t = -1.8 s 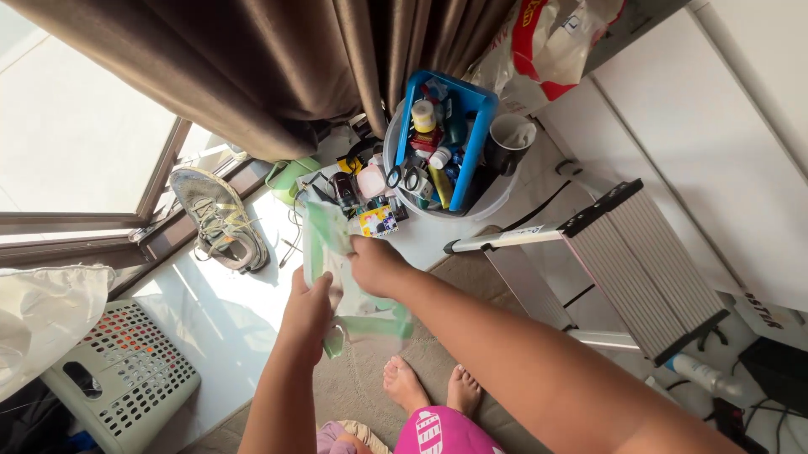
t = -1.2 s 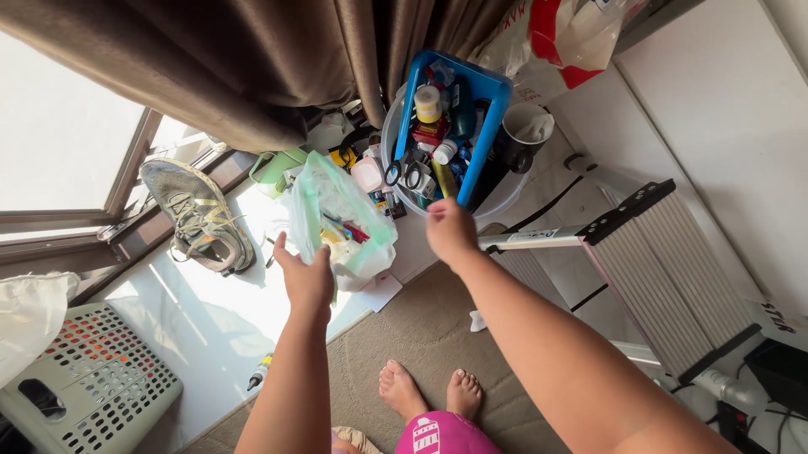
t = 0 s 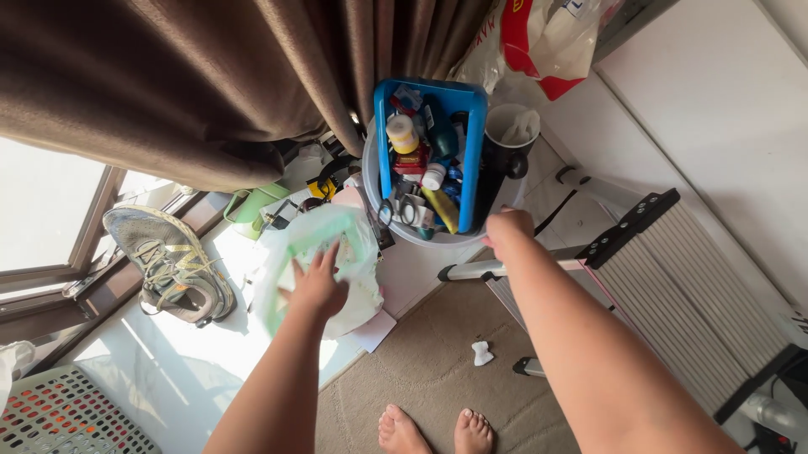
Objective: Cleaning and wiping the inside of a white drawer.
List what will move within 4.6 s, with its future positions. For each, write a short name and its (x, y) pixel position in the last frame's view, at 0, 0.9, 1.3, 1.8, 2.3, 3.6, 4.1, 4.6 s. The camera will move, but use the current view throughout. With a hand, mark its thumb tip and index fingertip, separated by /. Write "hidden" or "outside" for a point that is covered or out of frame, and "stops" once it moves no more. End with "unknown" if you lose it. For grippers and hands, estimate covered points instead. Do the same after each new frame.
pale green plastic bag: (322, 267) (280, 296) stops
clear tub holding a blue basket of toiletries: (439, 166) (452, 159) (450, 194) stops
crumpled white wipe: (482, 353) (482, 353) (482, 353) (482, 353) (462, 341) hidden hidden hidden
left hand: (348, 281)/(334, 241) (355, 233)/(356, 213) (359, 246)/(350, 217) (422, 314)/(422, 289) (424, 325)/(426, 306) unknown
right hand: (494, 221)/(502, 205) (532, 206)/(532, 175) (508, 227)/(523, 196) (472, 322)/(468, 319) (458, 345)/(464, 340) unknown

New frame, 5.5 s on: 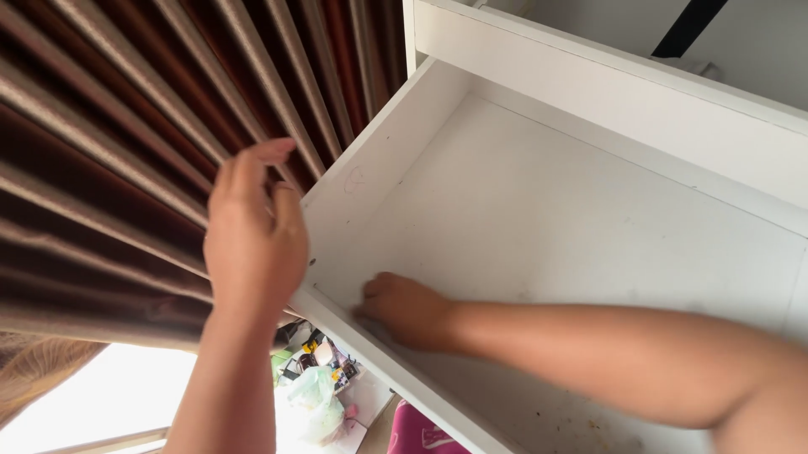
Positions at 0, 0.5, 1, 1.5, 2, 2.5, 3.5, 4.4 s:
crumpled white wipe: (360, 311) (389, 154) (369, 173) (320, 279) (415, 170) (317, 277) (458, 353) (482, 386)
left hand: (270, 188)/(280, 147) (282, 196)/(282, 147) (278, 192)/(270, 135) (295, 189)/(302, 147) (293, 193)/(304, 146) (300, 187)/(320, 153) (318, 206)/(341, 171) (312, 200)/(337, 173)
right hand: (398, 299)/(372, 302) (386, 166)/(384, 155) (370, 181)/(370, 168) (353, 293)/(324, 301) (426, 181)/(412, 174) (341, 290)/(320, 285) (468, 333)/(451, 342) (471, 352)/(456, 367)

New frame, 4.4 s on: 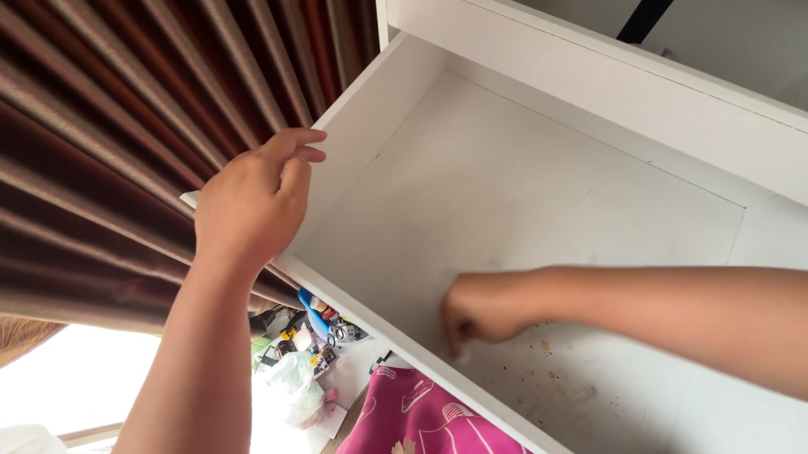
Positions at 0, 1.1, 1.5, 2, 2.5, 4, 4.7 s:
crumpled white wipe: (461, 351) (626, 163) (527, 327) (623, 216) (649, 187) hidden hidden
left hand: (289, 160)/(316, 137) (291, 157)/(318, 131) (300, 157)/(327, 129) (328, 158)/(353, 122) (498, 214)/(524, 203) (485, 272)/(506, 213) (489, 275)/(508, 218)
right hand: (453, 321)/(438, 335) (645, 176)/(629, 162) (552, 315)/(534, 313) (645, 217)/(630, 210) (671, 209)/(656, 193) (682, 197)/(678, 199) (675, 400)/(685, 396)

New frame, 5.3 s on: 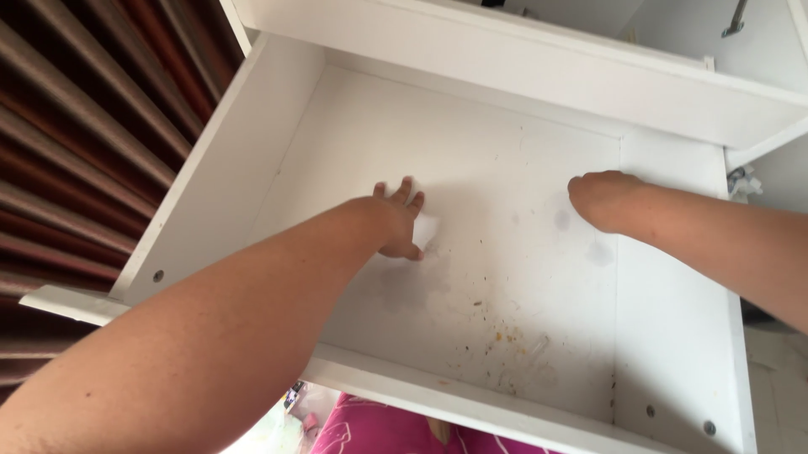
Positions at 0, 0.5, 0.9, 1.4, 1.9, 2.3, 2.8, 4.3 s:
crumpled white wipe: hidden (602, 372) (625, 421) (599, 396) (576, 374) (560, 358) (538, 225) (493, 259)
left hand: (420, 257)/(423, 194) (479, 285)/(465, 271) (508, 415)/(457, 417) outside outside outside/(495, 431) (474, 253)/(441, 227) (430, 247)/(389, 223)
right hand: (601, 204)/(596, 205) (618, 356)/(598, 354) (617, 393)/(597, 375) (629, 383)/(616, 368) (621, 200)/(608, 188) (576, 336)/(559, 328) (558, 223)/(550, 213) (516, 263)/(493, 253)

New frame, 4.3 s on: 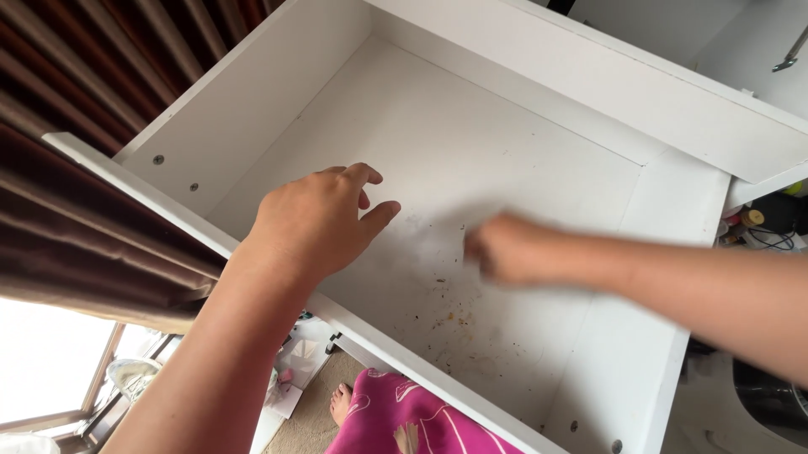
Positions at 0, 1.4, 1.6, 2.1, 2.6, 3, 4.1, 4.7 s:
crumpled white wipe: (470, 255) (488, 252) (469, 270) (413, 280) (419, 179) (424, 320) (438, 244) (454, 299)
left hand: (391, 207)/(367, 184) (389, 207)/(365, 184) (389, 208)/(368, 185) (369, 195)/(363, 171) (375, 214)/(365, 187) (364, 205)/(361, 182) stops
right hand: (489, 263)/(472, 250) (505, 263)/(486, 241) (482, 278)/(477, 267) (431, 272)/(419, 270) (435, 174)/(418, 174) (430, 303)/(420, 306) (439, 261)/(430, 260) (468, 291)/(454, 290)

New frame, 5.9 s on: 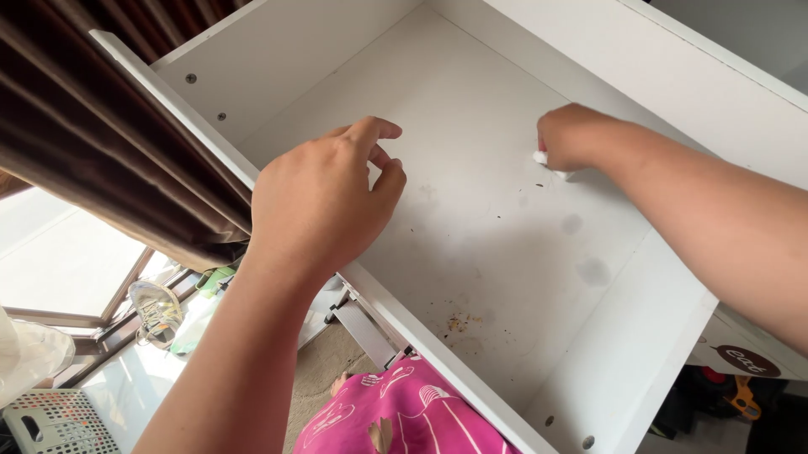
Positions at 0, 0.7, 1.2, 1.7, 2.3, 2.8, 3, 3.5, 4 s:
crumpled white wipe: (547, 163) (449, 260) (492, 185) (425, 206) (441, 292) (443, 302) (490, 295) (496, 320) (492, 348)
left hand: (387, 169)/(387, 139) (392, 170)/(388, 140) (395, 173)/(390, 140) (398, 175)/(393, 146) (397, 180)/(398, 149) (412, 196)/(422, 171) (399, 253)/(423, 216) (410, 239)/(422, 231) (388, 245)/(422, 251)
right hand: (550, 162)/(544, 155) (451, 267)/(447, 259) (505, 188)/(501, 184) (436, 208)/(432, 209) (446, 288)/(438, 294) (472, 300)/(455, 292) (512, 299)/(494, 290) (527, 320)/(510, 313) (505, 311)/(498, 339)

